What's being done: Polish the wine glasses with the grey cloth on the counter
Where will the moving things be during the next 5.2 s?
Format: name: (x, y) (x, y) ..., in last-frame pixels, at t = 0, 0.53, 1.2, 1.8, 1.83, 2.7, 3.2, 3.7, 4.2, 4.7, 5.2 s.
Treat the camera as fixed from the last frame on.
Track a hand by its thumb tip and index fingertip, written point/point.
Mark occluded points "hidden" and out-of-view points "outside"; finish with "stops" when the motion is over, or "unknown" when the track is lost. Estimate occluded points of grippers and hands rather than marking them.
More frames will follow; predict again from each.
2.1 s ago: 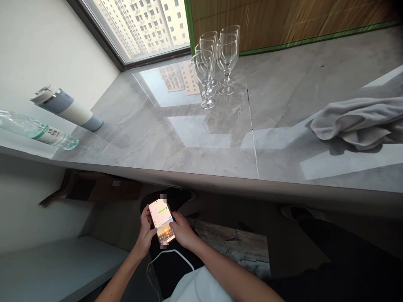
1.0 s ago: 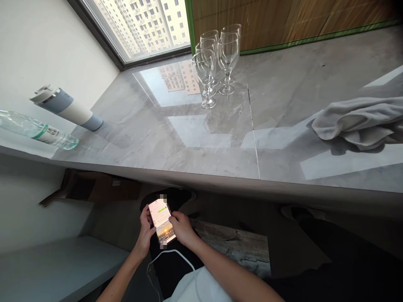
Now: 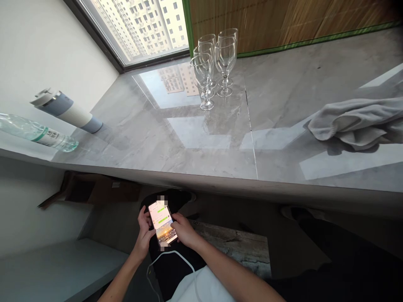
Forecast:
right hand: (172, 226)/(166, 225) (172, 225)/(166, 225) (172, 229)/(164, 223) (172, 228)/(163, 223) (171, 228)/(163, 224) (169, 234)/(164, 222) (171, 229)/(164, 221) stops

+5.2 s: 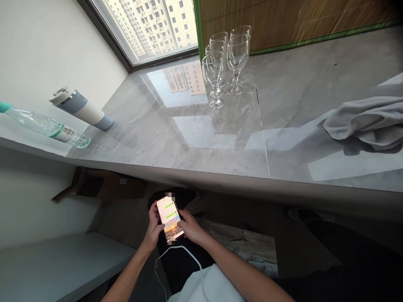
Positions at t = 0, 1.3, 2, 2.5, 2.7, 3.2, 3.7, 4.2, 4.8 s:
smartphone: (170, 219) (169, 219) (168, 220) (167, 218) (164, 219) (160, 219) (113, 166) (119, 135) (117, 134)
grey cloth: (366, 122) (366, 122) (366, 122) (366, 122) (366, 122) (366, 122) (366, 122) (321, 108) (285, 88)
left hand: (164, 222)/(156, 202) (163, 222)/(155, 202) (162, 220)/(154, 202) (162, 215)/(150, 202) (165, 213)/(147, 203) (164, 210)/(138, 203) (127, 156)/(94, 134) (132, 129)/(110, 110) (129, 131)/(113, 118)
right hand: (178, 222)/(171, 217) (175, 226)/(173, 219) (172, 216)/(172, 223) (172, 232)/(171, 218) (170, 235)/(166, 220) (166, 243)/(160, 220) (269, 184)/(262, 161) (327, 106)/(344, 74) (291, 79)/(306, 48)

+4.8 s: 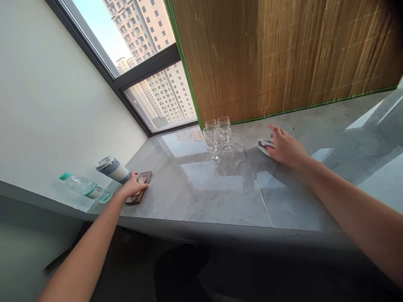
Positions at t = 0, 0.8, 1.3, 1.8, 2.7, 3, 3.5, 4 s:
grey cloth: (266, 146) (264, 146) (264, 147) (265, 146) (263, 151) (262, 152) (264, 147) (257, 144)
left hand: (147, 185)/(137, 174) (145, 187)/(138, 177) (145, 188)/(138, 176) (146, 187)/(134, 175) (144, 184)/(133, 175) (144, 183)/(131, 174) (201, 156)/(192, 144) (224, 149)/(216, 143)
right hand: (265, 144)/(267, 127) (266, 144)/(267, 128) (267, 144)/(268, 128) (261, 139)/(282, 121) unknown

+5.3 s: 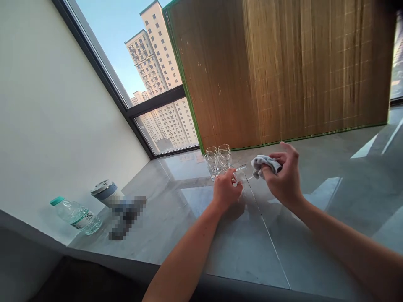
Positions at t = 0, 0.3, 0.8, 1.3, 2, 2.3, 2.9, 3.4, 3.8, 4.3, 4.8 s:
grey cloth: (265, 165) (257, 172) (245, 174) (247, 181) (252, 179) (252, 174) (249, 175) (247, 180) (263, 170) (282, 160) (291, 153)
clear wine glass: (239, 174) (240, 177) (233, 176) (239, 182) (239, 180) (239, 178) (238, 177) (242, 183) (260, 169) (274, 152) (282, 147)
left hand: (239, 184)/(238, 171) (235, 185)/(236, 172) (230, 182)/(231, 172) (238, 188)/(243, 178) (234, 187)/(240, 177) (235, 185)/(239, 177) (238, 177)/(233, 169) (243, 184)/(238, 170) (212, 172)/(204, 168) (216, 172)/(206, 165) (213, 169)/(207, 165)
right hand: (262, 165)/(278, 144) (252, 171)/(255, 156) (247, 183)/(245, 159) (245, 189)/(240, 164) (256, 179)/(245, 166) (259, 174)/(249, 159) (245, 181)/(245, 163) (243, 190)/(237, 172) (256, 173)/(260, 162) (278, 161)/(285, 152) (283, 153)/(295, 143)

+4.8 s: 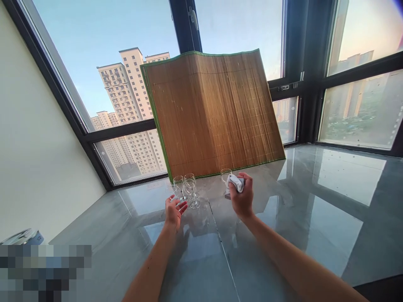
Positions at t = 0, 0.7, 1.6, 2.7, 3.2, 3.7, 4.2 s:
grey cloth: (236, 183) (217, 196) (220, 192) (207, 200) (208, 204) (211, 204) (212, 200)
clear wine glass: (179, 191) (195, 199) (202, 200) (200, 202) (199, 204) (201, 205) (202, 202)
left hand: (180, 200)/(174, 196) (202, 210)/(194, 191) (203, 208)/(200, 192) (198, 207)/(197, 193) (203, 209)/(199, 193) (209, 211)/(202, 194) (211, 209)/(207, 196)
right hand: (231, 182)/(238, 175) (218, 192)/(218, 187) (217, 193)/(220, 182) (211, 200)/(209, 190) (211, 217)/(206, 189) (216, 214)/(205, 190) (216, 207)/(208, 186)

